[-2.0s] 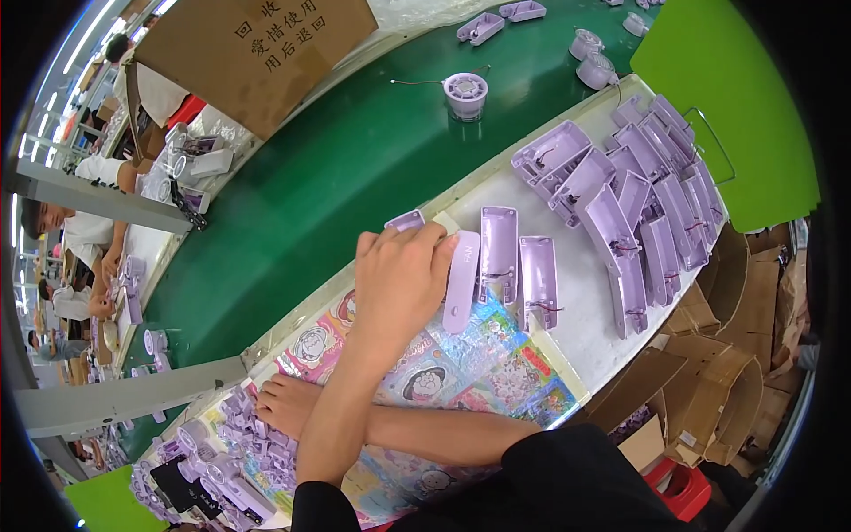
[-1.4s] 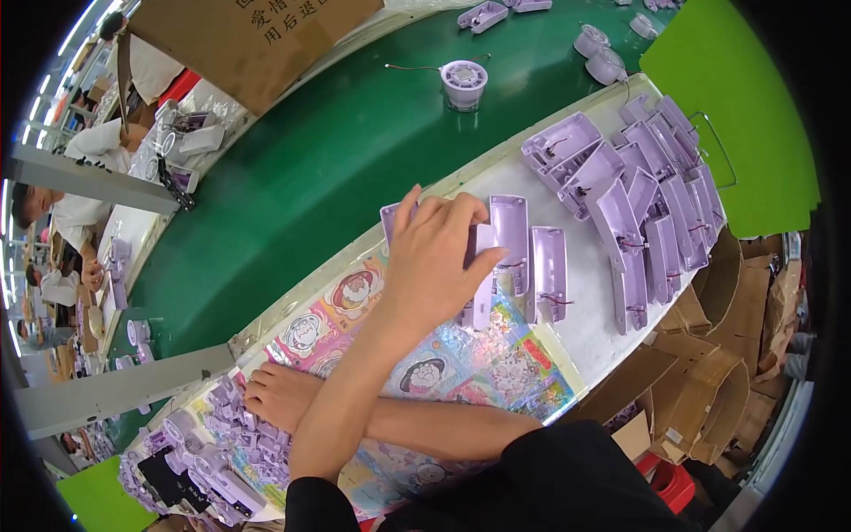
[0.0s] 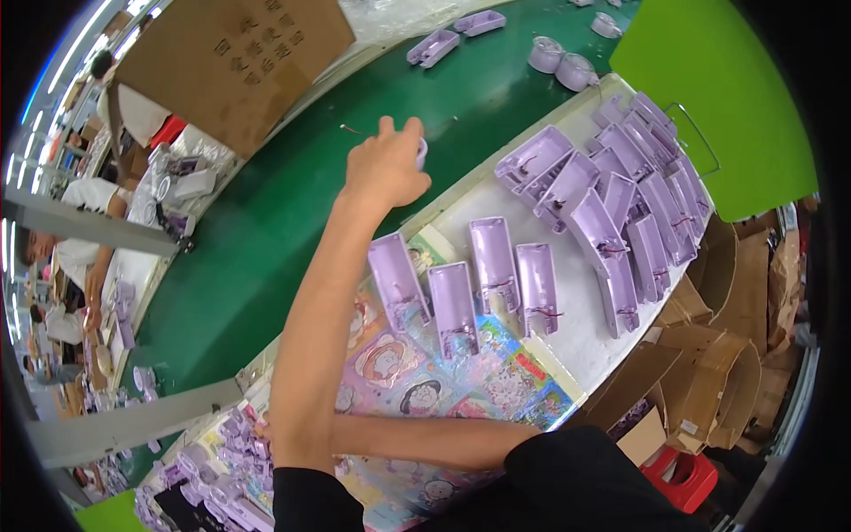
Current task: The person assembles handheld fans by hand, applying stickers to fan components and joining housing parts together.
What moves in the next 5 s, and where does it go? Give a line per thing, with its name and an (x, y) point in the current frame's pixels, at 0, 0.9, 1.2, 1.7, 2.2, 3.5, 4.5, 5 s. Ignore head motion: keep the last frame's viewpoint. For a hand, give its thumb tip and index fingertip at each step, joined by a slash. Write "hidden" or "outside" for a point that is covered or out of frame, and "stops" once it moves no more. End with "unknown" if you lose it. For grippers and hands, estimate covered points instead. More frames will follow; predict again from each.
purple fan handle shell: (396, 279) (396, 279) (396, 279) (396, 279) (396, 279) (396, 279) (396, 279) (372, 295)
round purple fan head: (419, 152) (274, 358) (258, 370) (258, 367) (254, 367) (278, 364) (471, 266) (421, 309)
small purple hinge connector: hidden (275, 282) (285, 325) (319, 345) (312, 325) (285, 335) (484, 184) (403, 234)
left hand: (417, 169)/(406, 133) (302, 347)/(259, 328) (283, 367)/(260, 347) (278, 365)/(252, 347) (276, 371)/(251, 334) (289, 346)/(279, 334) (378, 335)/(388, 296) (379, 329)/(368, 301)
right hand: (271, 447)/(261, 436) (290, 274)/(278, 264) (307, 310)/(287, 306) (330, 330)/(311, 323) (329, 343)/(308, 311) (295, 340)/(289, 311) (509, 186)/(447, 172) (441, 221)/(384, 218)

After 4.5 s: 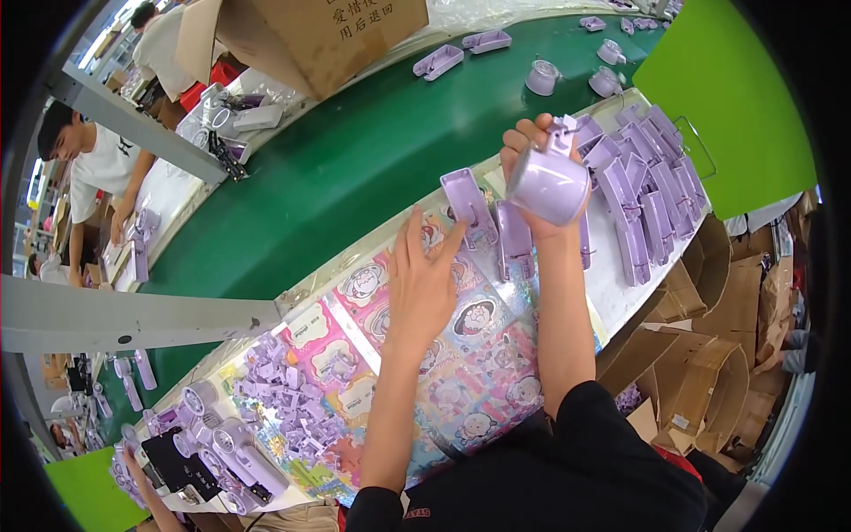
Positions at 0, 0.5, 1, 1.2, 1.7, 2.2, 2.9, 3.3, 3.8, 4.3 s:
purple fan handle shell: (468, 206) (444, 223) (408, 245) (357, 260) (312, 275) (337, 272) (345, 271) (301, 259) (271, 231) (241, 257)
round purple fan head: (548, 185) (515, 207) (499, 201) (459, 270) (414, 287) (410, 228) (385, 245) (315, 194) (259, 184) (230, 211)
small purple hinge connector: (562, 129) (511, 149) (487, 149) (414, 253) (385, 273) (378, 242) (363, 257) (312, 235) (265, 207) (237, 233)
left hand: (442, 261)/(459, 225) (442, 258)/(438, 229) (436, 265)/(412, 225) (383, 274)/(349, 257) (341, 282)/(302, 264) (363, 293)/(336, 254) (365, 273)/(350, 244) (313, 247)/(304, 230) (261, 216)/(249, 214) (365, 122)/(346, 88)
right hand: (575, 136)/(538, 119) (534, 147)/(490, 142) (500, 148)/(466, 144) (415, 240)/(407, 235) (410, 312)/(397, 250) (408, 254)/(387, 216) (401, 257)/(353, 237) (374, 256)/(364, 203) (350, 362)/(328, 341) (349, 327)/(342, 305)

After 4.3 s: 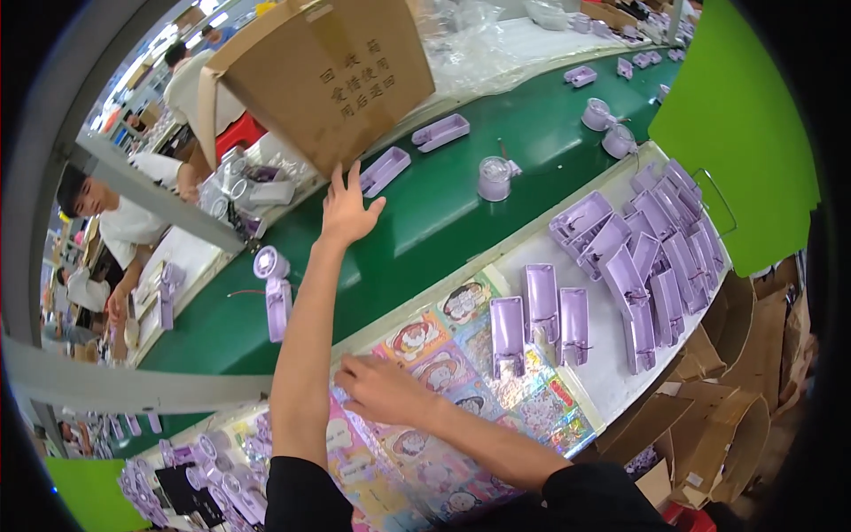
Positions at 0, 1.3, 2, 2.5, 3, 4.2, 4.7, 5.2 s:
purple fan handle shell: (384, 172) (446, 309) (444, 331) (444, 331) (444, 331) (444, 331) (318, 355) (321, 355)
purple fan handle shell: (440, 132) (474, 336) (469, 356) stops
round purple fan head: (496, 178) (496, 178) (469, 211) (293, 382) (330, 380) (422, 342) (412, 430) (397, 415)
small purple hinge connector: hidden hidden hidden (363, 318) (358, 339) (435, 263) (392, 404) (383, 396)
left hand: (379, 199)/(360, 164) (478, 353)/(439, 315) (455, 189)/(460, 179) (266, 360)/(273, 341) (331, 348)/(337, 336) (423, 380)/(422, 356) (356, 374)/(348, 365) (338, 376)/(334, 333)
right hand: (354, 400)/(349, 380) (334, 395)/(332, 378) (337, 382)/(330, 361) (364, 317)/(370, 300) (359, 349)/(353, 328) (448, 256)/(416, 258) (378, 404)/(378, 391) (401, 438)/(393, 385)

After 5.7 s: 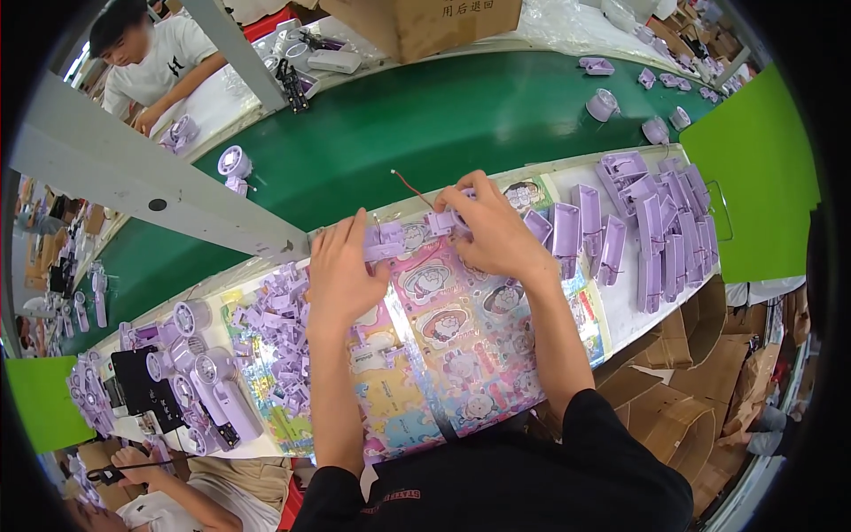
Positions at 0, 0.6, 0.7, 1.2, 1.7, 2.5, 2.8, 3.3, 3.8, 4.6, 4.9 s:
purple fan handle shell: (380, 242) (392, 253) (391, 257) (385, 256) (378, 252) (340, 169) (304, 164) (259, 177) stops
round purple fan head: (465, 213) (428, 221) (426, 225) (426, 226) (427, 227) (355, 103) (295, 122) (246, 145) stops
small purple hinge connector: (437, 223) (408, 240) (406, 244) (405, 244) (405, 243) (347, 136) (302, 142) (324, 133) (324, 133) hidden hidden
round purple fan head: (602, 105) (602, 105) (602, 105) (602, 105) (602, 105) (602, 105) (602, 105) (602, 105) (540, 113) (441, 150) (441, 150)
round purple fan head: (656, 130) (656, 130) (656, 130) (656, 130) (656, 130) (656, 130) (656, 130) (656, 130) (656, 130) (654, 134) (638, 126)
left hand: (377, 260)/(359, 209) (392, 278)/(381, 227) (397, 283)/(386, 232) (396, 283)/(394, 233) (410, 264)/(398, 230) (340, 143)/(327, 140) (306, 142)/(288, 146) (551, 97)/(568, 70) (545, 126)/(549, 114) (646, 140)/(663, 133) (634, 138)/(642, 122)
right hand: (467, 234)/(446, 206) (440, 245)/(411, 233) (439, 247)/(411, 236) (436, 249)/(406, 237) (440, 248)/(409, 237) (371, 344)/(348, 316) (347, 330)/(333, 304) (332, 322)/(316, 304) (327, 327)/(303, 305) (375, 304)/(366, 279) (376, 301)/(366, 277)

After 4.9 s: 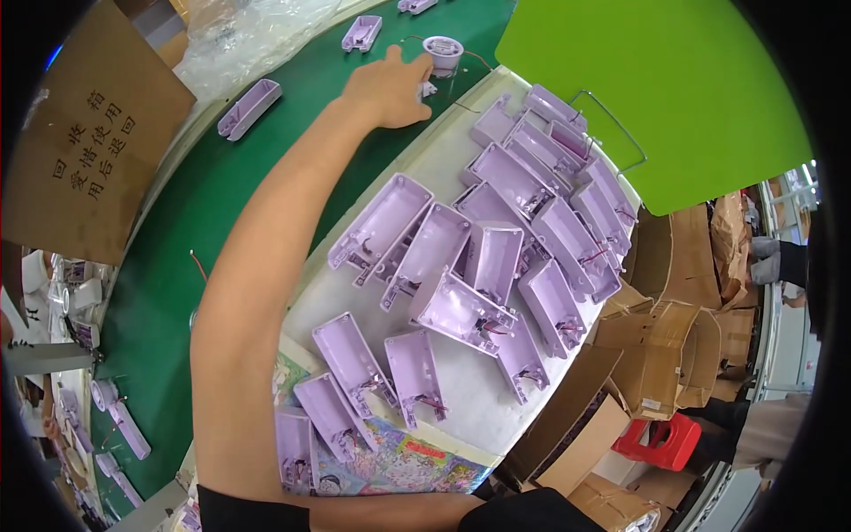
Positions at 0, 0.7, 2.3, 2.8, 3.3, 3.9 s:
purple fan handle shell: (295, 450) (295, 450) (295, 450) (295, 450) (296, 484) outside
round purple fan head: (420, 88) (269, 183) outside outside outside outside
left hand: (421, 111)/(424, 76) (288, 166)/(291, 148) outside (291, 516)/(291, 507) (297, 471)/(288, 449) outside/(335, 513)
right hand: (256, 494)/(233, 484) (231, 517)/(219, 503) outside (388, 511)/(398, 503) (379, 520)/(370, 501) outside

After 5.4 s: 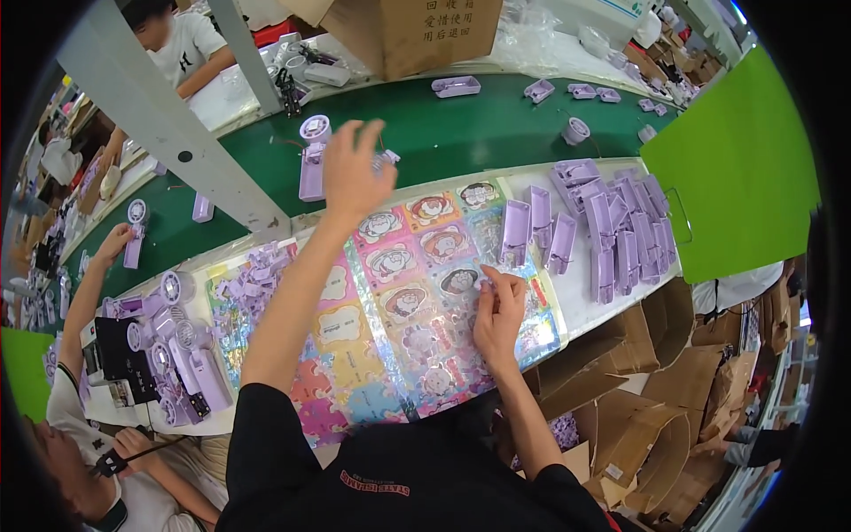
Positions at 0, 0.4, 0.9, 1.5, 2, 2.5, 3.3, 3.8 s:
round purple fan head: (378, 165) (413, 177) (408, 292) (429, 320) (440, 302) (437, 310) (442, 300) (479, 319)
small purple hinge connector: (484, 281) (487, 281) (452, 279) (451, 298) (465, 279) (461, 288) (460, 277) hidden
purple fan handle shell: (455, 86) (455, 86) (455, 86) (455, 86) (455, 86) (424, 88) (427, 174) (353, 344)
left hand: (375, 159)/(365, 123) (410, 173)/(410, 157) (410, 273)/(424, 273) (434, 305)/(441, 293) (452, 277)/(450, 279) (400, 114)/(394, 97) (406, 200)/(389, 173) (395, 330)/(393, 286)
right hand: (483, 286)/(487, 265) (481, 287)/(491, 271) (464, 298)/(464, 283) (453, 309)/(456, 288) (463, 286)/(463, 274) (469, 285)/(470, 286) (444, 311)/(465, 273) (471, 343)/(471, 303)

